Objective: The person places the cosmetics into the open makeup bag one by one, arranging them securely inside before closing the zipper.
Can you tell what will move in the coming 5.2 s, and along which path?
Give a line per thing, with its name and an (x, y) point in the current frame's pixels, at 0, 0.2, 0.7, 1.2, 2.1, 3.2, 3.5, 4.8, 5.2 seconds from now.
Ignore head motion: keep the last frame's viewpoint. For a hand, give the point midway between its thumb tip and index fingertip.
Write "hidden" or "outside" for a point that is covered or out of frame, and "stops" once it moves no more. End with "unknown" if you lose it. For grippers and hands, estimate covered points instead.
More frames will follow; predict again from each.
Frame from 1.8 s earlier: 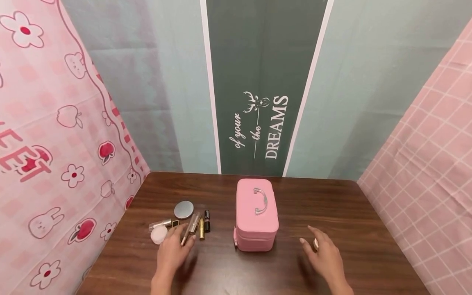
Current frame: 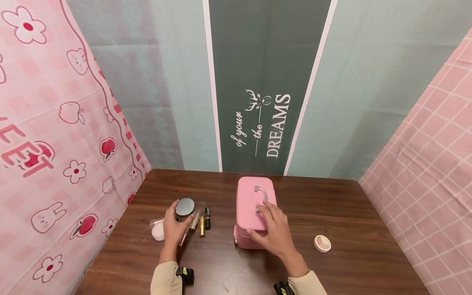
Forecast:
pink makeup case: (257, 212) (257, 212) (257, 212) (257, 212) (258, 210) (258, 209) (260, 210) (264, 211) (267, 211)
round silver mirrored compact: (184, 207) (184, 207) (185, 206) (185, 206) (185, 206) (186, 204) (188, 204) (203, 202) (208, 203)
left hand: (188, 210) (187, 210) (184, 209) (186, 207) (186, 209) (189, 208) (191, 207) (207, 204) (212, 205)
right hand: (258, 222) (253, 222) (250, 222) (251, 224) (255, 217) (265, 217) (272, 214) (295, 211) (301, 215)

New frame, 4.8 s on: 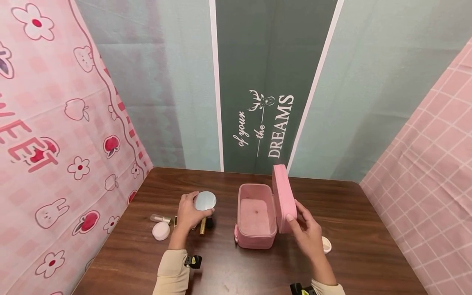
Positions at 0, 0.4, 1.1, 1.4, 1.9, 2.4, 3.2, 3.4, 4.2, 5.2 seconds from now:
pink makeup case: (265, 211) (269, 211) (272, 212) (274, 212) stops
round silver mirrored compact: (205, 201) (211, 202) (218, 202) (221, 201) (227, 199) (234, 198) (244, 198) (247, 198) (255, 195) (261, 194)
left hand: (209, 203) (214, 204) (222, 205) (226, 204) (231, 202) (237, 201) (248, 201) (250, 201) (259, 198) (265, 200)
right hand: (297, 212) (303, 215) (309, 221) (313, 222) (317, 224) (318, 225) (321, 227) stops

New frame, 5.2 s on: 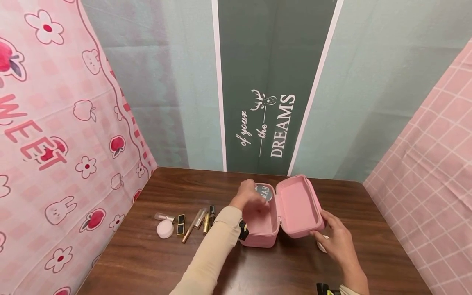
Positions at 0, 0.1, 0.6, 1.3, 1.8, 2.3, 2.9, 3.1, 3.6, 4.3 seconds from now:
round silver mirrored compact: (263, 193) (265, 193) (265, 193) (265, 196) (264, 200) (264, 200) (260, 208) stops

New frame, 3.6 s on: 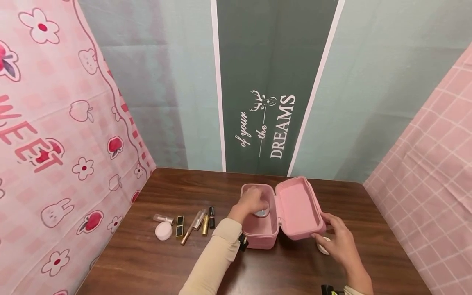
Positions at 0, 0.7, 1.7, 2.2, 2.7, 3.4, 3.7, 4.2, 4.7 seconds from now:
left hand: (272, 202) (262, 207) (248, 212) (241, 215) (232, 219) (216, 223) (213, 222) (205, 222) (203, 223)

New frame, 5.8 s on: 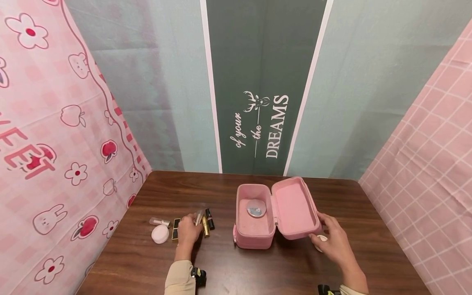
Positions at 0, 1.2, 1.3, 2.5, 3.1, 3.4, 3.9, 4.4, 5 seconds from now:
rose-gold tube with clear cap: (198, 219) (199, 216) (200, 216) (213, 210) (219, 206) (222, 204) (227, 202) (229, 200) (234, 195)
left hand: (201, 223) (202, 221) (203, 222) (217, 214) (223, 211) (227, 208) (231, 206) (234, 205) (239, 200)

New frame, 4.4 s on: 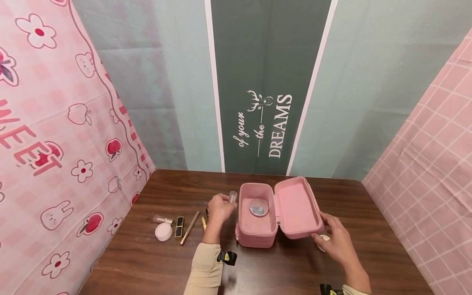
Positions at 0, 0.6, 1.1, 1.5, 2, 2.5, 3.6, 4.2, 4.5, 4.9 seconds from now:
rose-gold tube with clear cap: (232, 199) (237, 194) (241, 192) (244, 191) (245, 190) (248, 214) stops
left hand: (236, 204) (241, 199) (246, 198) (248, 199) (249, 195) (249, 195) (249, 200) (245, 206) (240, 210) (237, 212)

